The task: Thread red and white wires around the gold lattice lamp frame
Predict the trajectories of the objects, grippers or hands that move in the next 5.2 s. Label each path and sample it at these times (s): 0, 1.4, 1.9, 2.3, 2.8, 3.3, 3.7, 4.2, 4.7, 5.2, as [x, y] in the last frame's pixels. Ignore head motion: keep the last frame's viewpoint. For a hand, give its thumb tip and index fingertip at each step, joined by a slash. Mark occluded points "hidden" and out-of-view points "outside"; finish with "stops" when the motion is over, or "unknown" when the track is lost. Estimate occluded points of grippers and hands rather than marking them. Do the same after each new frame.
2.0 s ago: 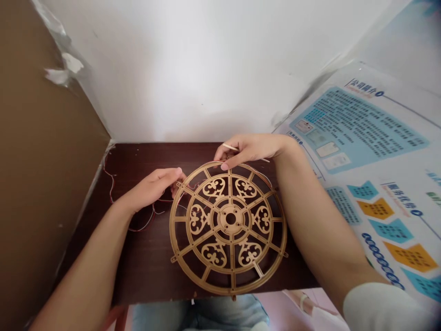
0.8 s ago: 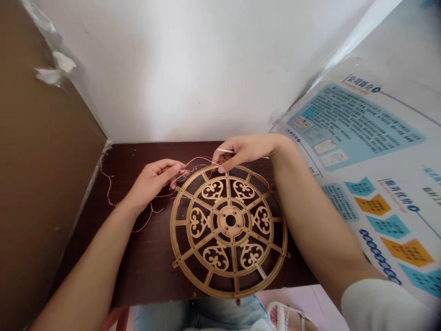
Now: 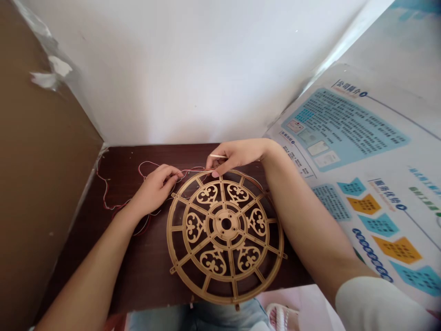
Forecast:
gold lattice lamp frame: [226, 224] [225, 225] [225, 216] [224, 214] [226, 227] [231, 231] [225, 242] [225, 243] [224, 227] [225, 223]
red and white wires: [152, 179] [163, 179] [165, 179] [159, 181] [163, 185] [158, 176] [166, 180] [164, 179] [163, 184] [155, 187]
thin wooden stick: [227, 157] [224, 159] [227, 156] [227, 156] [229, 155] [234, 152] [224, 162] [223, 162] [229, 155] [231, 156]
left hand: [180, 175]/[183, 177] [173, 164]/[172, 168] [176, 167]/[180, 167] [184, 177]/[182, 179] [164, 164]/[163, 171] [140, 153]/[138, 148] [167, 157]/[171, 148] [173, 159]/[181, 166] [158, 148]/[158, 168] [178, 176]/[184, 180]
right hand: [213, 180]/[210, 177] [211, 182]/[211, 178] [214, 177]/[215, 173] [214, 176]/[215, 173] [214, 178]/[208, 174] [220, 179]/[214, 174] [210, 186]/[203, 186] [207, 185]/[201, 187] [213, 173]/[208, 175] [215, 173]/[210, 174]

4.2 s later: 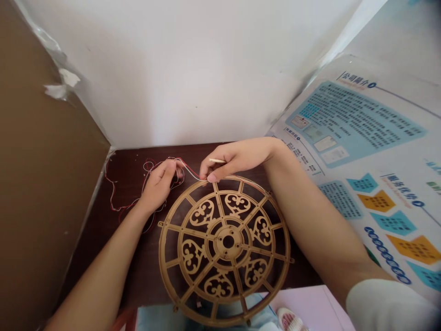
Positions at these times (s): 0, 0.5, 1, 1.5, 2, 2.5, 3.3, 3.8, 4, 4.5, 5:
gold lattice lamp frame: [228, 242] [228, 226] [229, 222] [227, 217] [227, 214] [225, 212] [221, 203] [222, 206] [222, 206] [225, 204] [226, 204]
red and white wires: [167, 179] [166, 185] [159, 187] [156, 193] [160, 192] [160, 190] [152, 182] [154, 177] [153, 177] [160, 186] [160, 189]
thin wooden stick: [225, 162] [231, 154] [233, 155] [233, 153] [234, 152] [231, 153] [235, 145] [235, 148] [235, 148] [243, 145] [244, 142]
left hand: [175, 160]/[184, 167] [160, 150]/[161, 169] [180, 176]/[186, 180] [178, 176]/[178, 169] [183, 179]/[184, 175] [186, 181]/[182, 178] [184, 170]/[186, 168] [182, 171]/[183, 174] [182, 170]/[184, 173] [184, 169]/[184, 168] [186, 170]/[181, 166]
right hand: [209, 184]/[203, 186] [215, 173]/[211, 175] [217, 172]/[213, 173] [217, 172]/[214, 171] [219, 169]/[220, 169] [217, 169]/[219, 169] [218, 161]/[220, 161] [218, 164]/[220, 164] [218, 164]/[220, 164] [223, 161]/[224, 161] [224, 158]/[225, 159]

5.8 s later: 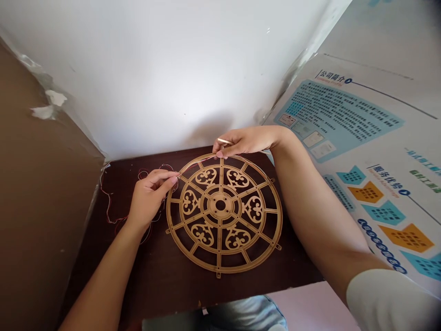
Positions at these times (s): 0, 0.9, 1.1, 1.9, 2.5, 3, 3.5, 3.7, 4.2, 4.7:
gold lattice lamp frame: [220, 205] [221, 206] [219, 207] [223, 207] [222, 214] [226, 227] [225, 232] [225, 232] [223, 221] [225, 224]
red and white wires: [150, 193] [141, 193] [140, 194] [145, 191] [152, 198] stops
thin wooden stick: [233, 143] [232, 145] [231, 145] [234, 145] [231, 147] [227, 154] [222, 157] [221, 157] [226, 155] [221, 159]
left hand: [179, 176]/[178, 173] [175, 179]/[177, 181] [175, 177]/[177, 179] [182, 181]/[182, 185] [181, 187]/[180, 188] [178, 204]/[176, 206] [177, 210]/[174, 215] [179, 209]/[175, 217] [177, 194]/[177, 203] [176, 205]/[177, 208]
right hand: [215, 160]/[218, 161] [215, 161]/[218, 163] [214, 162]/[216, 163] [216, 161]/[218, 163] [212, 165]/[212, 166] [211, 176]/[208, 175] [207, 180]/[206, 180] [208, 179]/[207, 180] [210, 175]/[209, 174] [209, 180]/[209, 177]

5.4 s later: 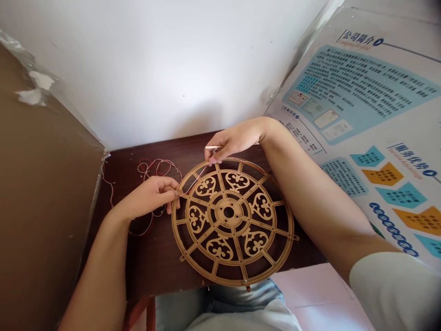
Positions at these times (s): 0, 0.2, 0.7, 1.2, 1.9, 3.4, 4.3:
gold lattice lamp frame: [229, 212] [229, 211] [228, 212] [228, 214] [228, 205] [232, 172] [230, 188]
thin wooden stick: [222, 146] [223, 146] [222, 146] [221, 147] [228, 141] [241, 121] [231, 139]
left hand: [181, 197]/[181, 199] [182, 195]/[182, 197] [178, 196]/[180, 198] [178, 200]/[179, 203] [183, 179]/[185, 189] [171, 164]/[178, 179] [174, 166]/[173, 165]
right hand: [210, 170]/[212, 167] [211, 169]/[212, 166] [209, 169]/[213, 166] [208, 169]/[213, 167] [213, 162]/[216, 160] [228, 130]/[226, 133] [218, 149]/[218, 153]

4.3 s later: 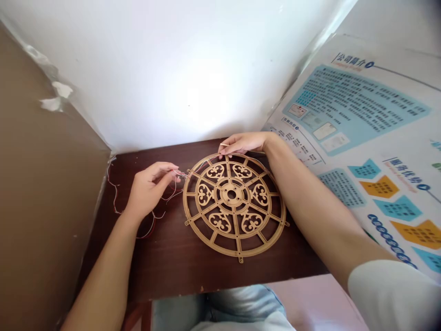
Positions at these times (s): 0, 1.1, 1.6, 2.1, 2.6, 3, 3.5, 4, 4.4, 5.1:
gold lattice lamp frame: [232, 194] [231, 193] [231, 193] [231, 192] [231, 191] [231, 193] [236, 184] [231, 178] stops
red and white wires: [160, 195] [154, 206] [153, 208] [152, 207] [158, 190] [162, 191] [161, 195] [163, 195] [163, 194] [151, 205]
thin wooden stick: [233, 146] [232, 145] [231, 146] [231, 145] [231, 144] [232, 145] [241, 141] stops
left hand: [178, 171]/[177, 170] [190, 182]/[189, 171] [190, 186]/[186, 180] [176, 184]/[187, 166] [140, 163]/[143, 155] [152, 166]/[158, 159] [175, 172]/[178, 182] [174, 175]/[178, 174] [177, 172]/[175, 169] [197, 221]/[200, 222]
right hand: [220, 156]/[220, 160] [219, 154]/[219, 158] [219, 154]/[222, 158] [219, 154]/[221, 157] [219, 153]/[221, 156] [220, 152]/[224, 156] [229, 144]/[229, 148] [230, 138]/[229, 142] stops

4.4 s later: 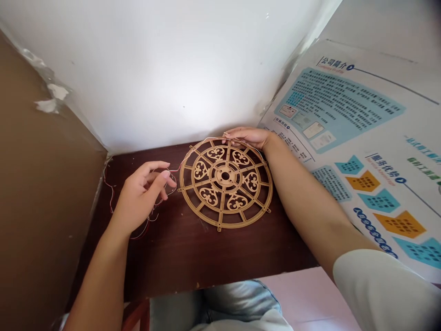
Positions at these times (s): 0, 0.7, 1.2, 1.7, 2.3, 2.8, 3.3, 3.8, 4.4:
gold lattice lamp frame: [225, 176] [223, 175] [224, 183] [224, 199] [220, 212] [219, 204] [218, 202] [213, 202] [214, 201]
red and white wires: [158, 193] [147, 204] [149, 200] [157, 208] [141, 214] [139, 216] [147, 222] [140, 213] [141, 213]
thin wooden stick: [234, 141] [236, 140] [231, 145] [220, 152] [208, 159] [214, 152] stops
left hand: [171, 171]/[169, 168] [191, 218]/[195, 220] [197, 220]/[204, 213] [165, 164]/[168, 171] [196, 187]/[185, 187] [183, 179]/[183, 190] [178, 175]/[176, 174] [194, 193]/[180, 200] [182, 180]/[184, 185]
right hand: [224, 138]/[222, 142] [223, 138]/[221, 142] [219, 143]/[217, 148] [208, 157]/[211, 163] [197, 172]/[203, 175] [202, 161]/[204, 166] [202, 159]/[203, 164] stops

